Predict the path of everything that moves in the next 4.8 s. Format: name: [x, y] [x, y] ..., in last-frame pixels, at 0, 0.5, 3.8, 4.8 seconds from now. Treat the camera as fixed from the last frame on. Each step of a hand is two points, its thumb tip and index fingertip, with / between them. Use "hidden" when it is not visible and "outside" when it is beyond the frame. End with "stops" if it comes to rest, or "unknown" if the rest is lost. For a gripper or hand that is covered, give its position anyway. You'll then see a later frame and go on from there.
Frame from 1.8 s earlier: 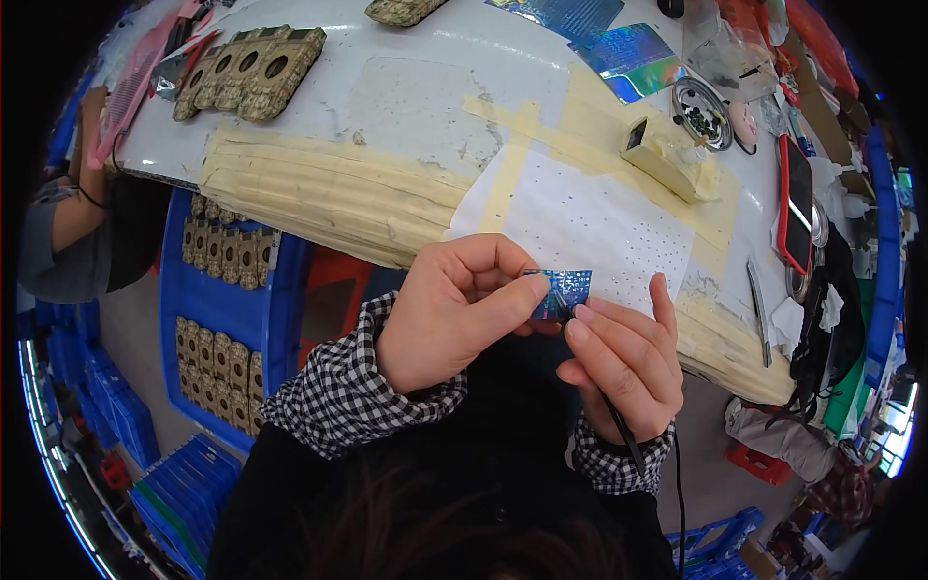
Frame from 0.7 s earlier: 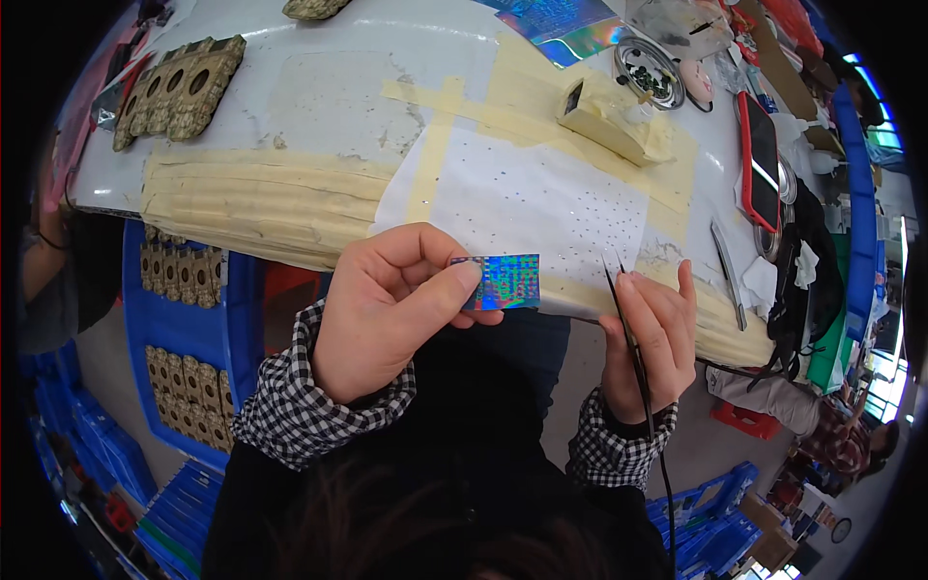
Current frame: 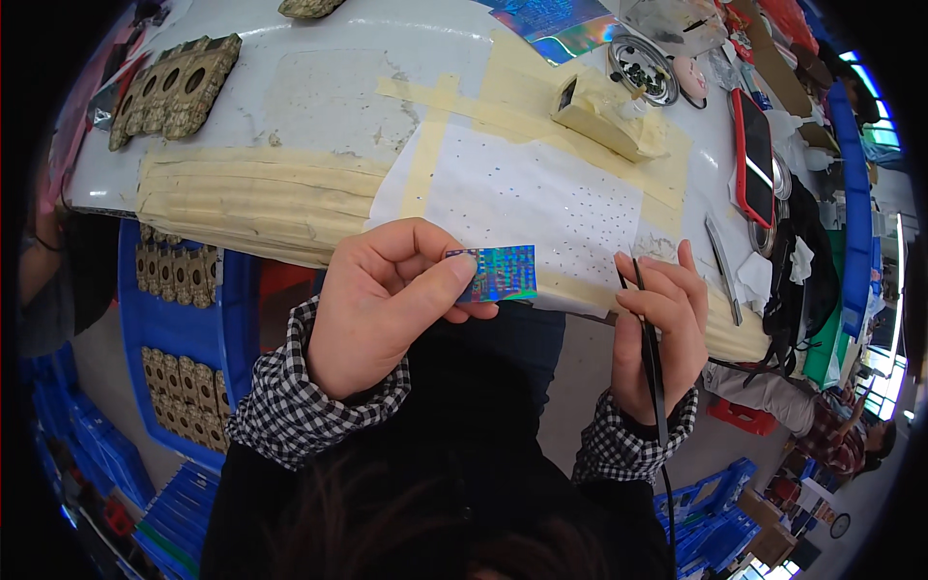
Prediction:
black tweezers: [650, 351] [651, 344] [647, 337] [580, 387]
right hand: [624, 306]/[627, 293] [611, 308]/[637, 271] [619, 292]/[621, 268] [527, 367]/[549, 337]

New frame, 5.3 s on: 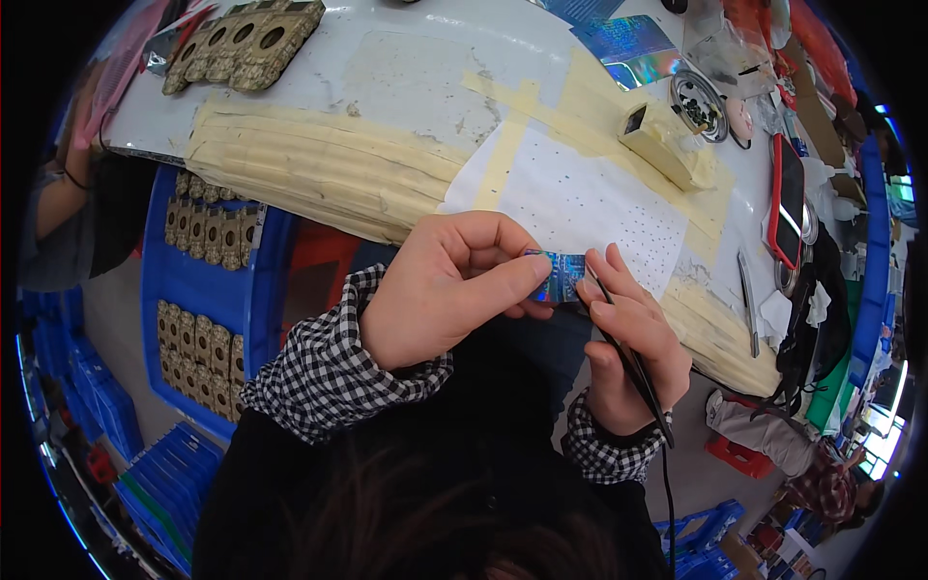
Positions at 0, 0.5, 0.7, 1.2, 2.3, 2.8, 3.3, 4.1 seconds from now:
small blue holographic sticker sheet: [555, 277] [583, 263] [582, 259] [576, 253] stops
black tweezers: [632, 361] [636, 348] [640, 343] [627, 348] [628, 363] [605, 369] [628, 366] [654, 361]
left hand: [540, 264]/[542, 272] [551, 253]/[551, 260] [550, 263]/[550, 267] [554, 255]/[553, 260] [547, 254]/[544, 262] [555, 256]/[548, 263] [556, 254]/[553, 262] [544, 254]/[534, 260]
right hand: [571, 348]/[594, 310] [576, 351]/[604, 304] [577, 338]/[605, 296] [571, 333]/[596, 294] [565, 359]/[611, 299] [546, 359]/[568, 304] unknown

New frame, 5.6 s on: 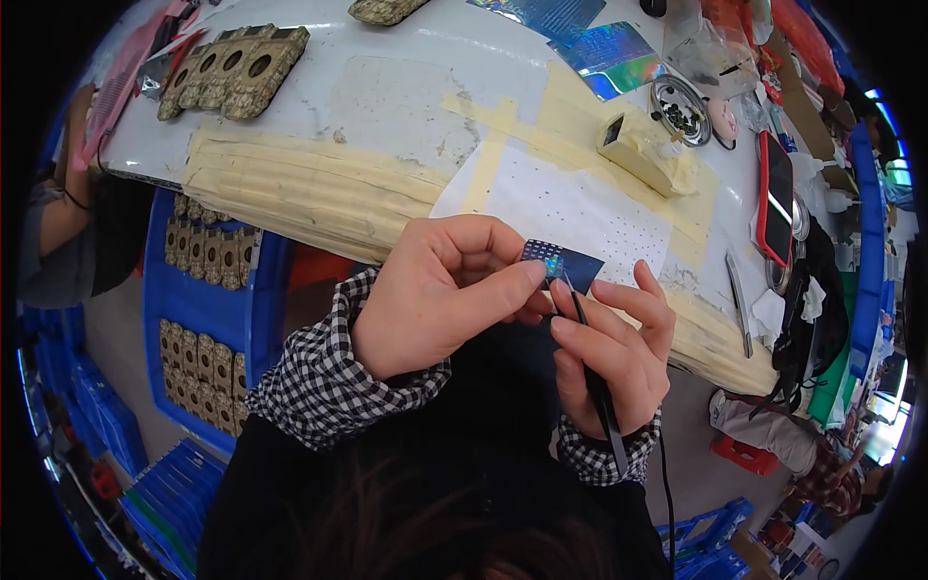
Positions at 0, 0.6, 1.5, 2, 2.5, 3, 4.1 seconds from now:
black tweezers: [594, 377] [596, 373] [630, 382] [622, 378] [655, 388] [732, 342] [794, 215]
left hand: [535, 268]/[538, 280] [536, 270]/[536, 278] [531, 264]/[525, 278] [523, 260]/[517, 275] [526, 263]/[520, 277] stops
right hand: [552, 342]/[556, 320] [555, 338]/[558, 317] [584, 357]/[618, 313] [609, 338]/[610, 321] [632, 343]/[633, 338] [743, 285]/[730, 264] [769, 188]/[802, 210]

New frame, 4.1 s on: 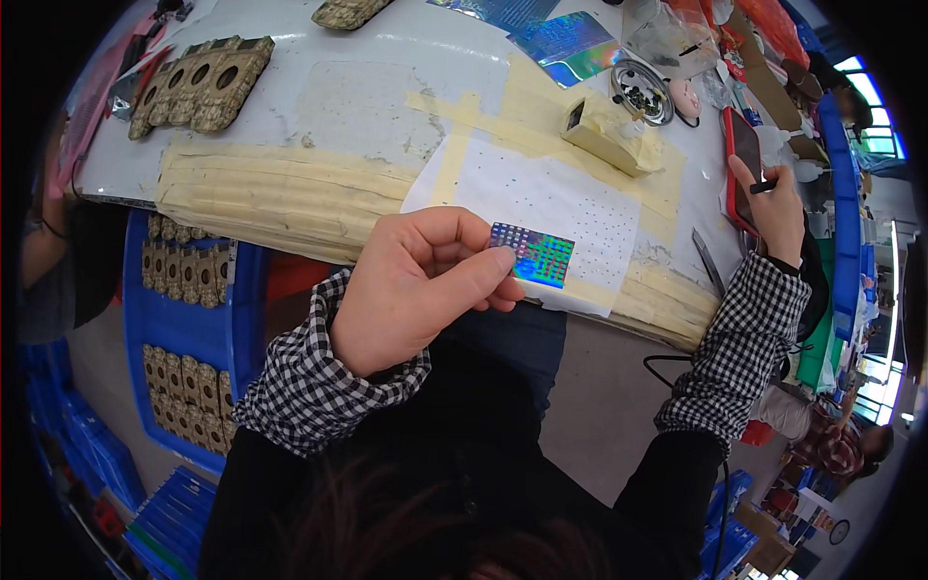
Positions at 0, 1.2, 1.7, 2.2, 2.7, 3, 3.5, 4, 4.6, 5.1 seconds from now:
black tweezers: [763, 186] [683, 305] [683, 306] [610, 344] [574, 359] [576, 355] [568, 360] [570, 356] [575, 349] [580, 348]
right hand: [736, 162]/[771, 181] [653, 274]/[672, 275] [679, 354]/[666, 277] [588, 461]/[591, 284] [545, 466]/[546, 306] [521, 435]/[550, 316] [503, 374]/[539, 326] [503, 369]/[540, 323] [517, 391]/[541, 314] [519, 368]/[556, 301]

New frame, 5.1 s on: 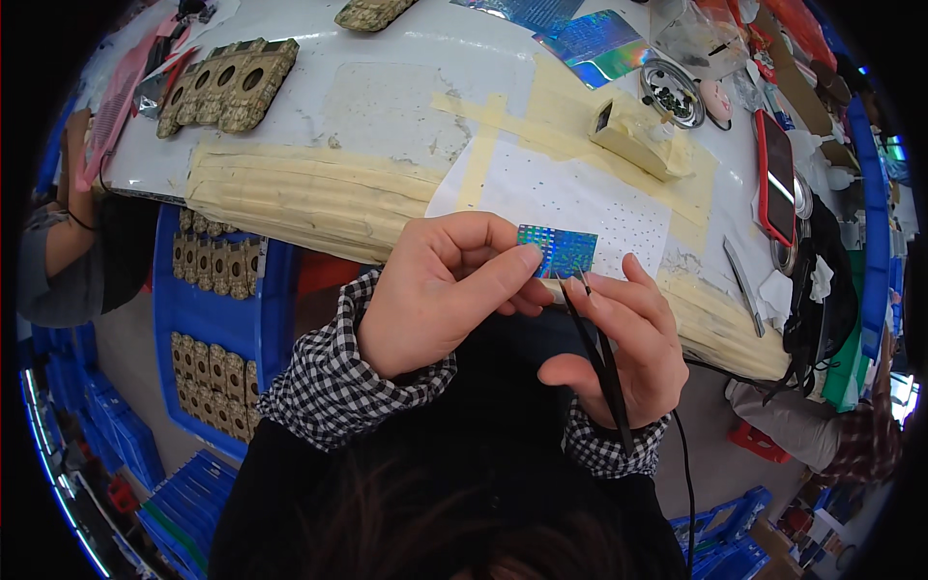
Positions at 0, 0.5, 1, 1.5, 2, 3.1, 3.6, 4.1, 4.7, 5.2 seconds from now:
small blue holographic sticker sheet: [555, 252] [556, 254] [556, 256] [550, 249] hidden [550, 260] [544, 267] [546, 274] stops
black tweezers: [602, 357] [611, 367] [609, 366] [640, 359] [620, 361] [644, 340] [642, 342] [633, 343] stops
right hand: [540, 375]/[579, 308] [547, 351]/[569, 302] [548, 349]/[569, 302] [602, 320]/[624, 288] [593, 313]/[607, 284] [585, 338]/[605, 279] [584, 341]/[604, 281] [565, 330]/[593, 270] [554, 317]/[583, 268] [565, 329]/[592, 268]

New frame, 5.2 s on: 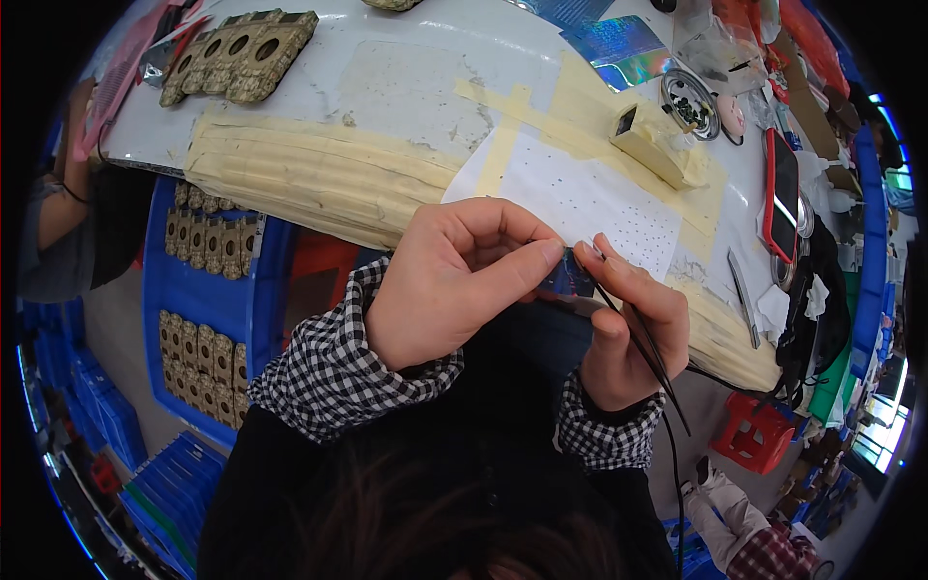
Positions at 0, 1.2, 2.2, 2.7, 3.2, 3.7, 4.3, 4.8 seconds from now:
small blue holographic sticker sheet: [564, 273] [570, 273] [561, 264] [552, 253] [564, 268] [568, 268] [563, 269] [572, 266]
black tweezers: [644, 342] [607, 368] [640, 367] [619, 349] [652, 389] [623, 361] [616, 360] [582, 358]
left hand: [551, 249]/[557, 251] [555, 251]/[558, 253] [542, 239]/[542, 245] [534, 228]/[534, 238] [549, 242]/[551, 248] [554, 247]/[559, 250] [553, 246]/[563, 254] [551, 251]/[556, 256]
right hand: [582, 328]/[610, 270] [545, 331]/[569, 286] [598, 327]/[619, 295] [587, 296]/[610, 278] [586, 372]/[614, 320] [552, 337]/[575, 283] [548, 332]/[570, 278] [529, 330]/[541, 293]

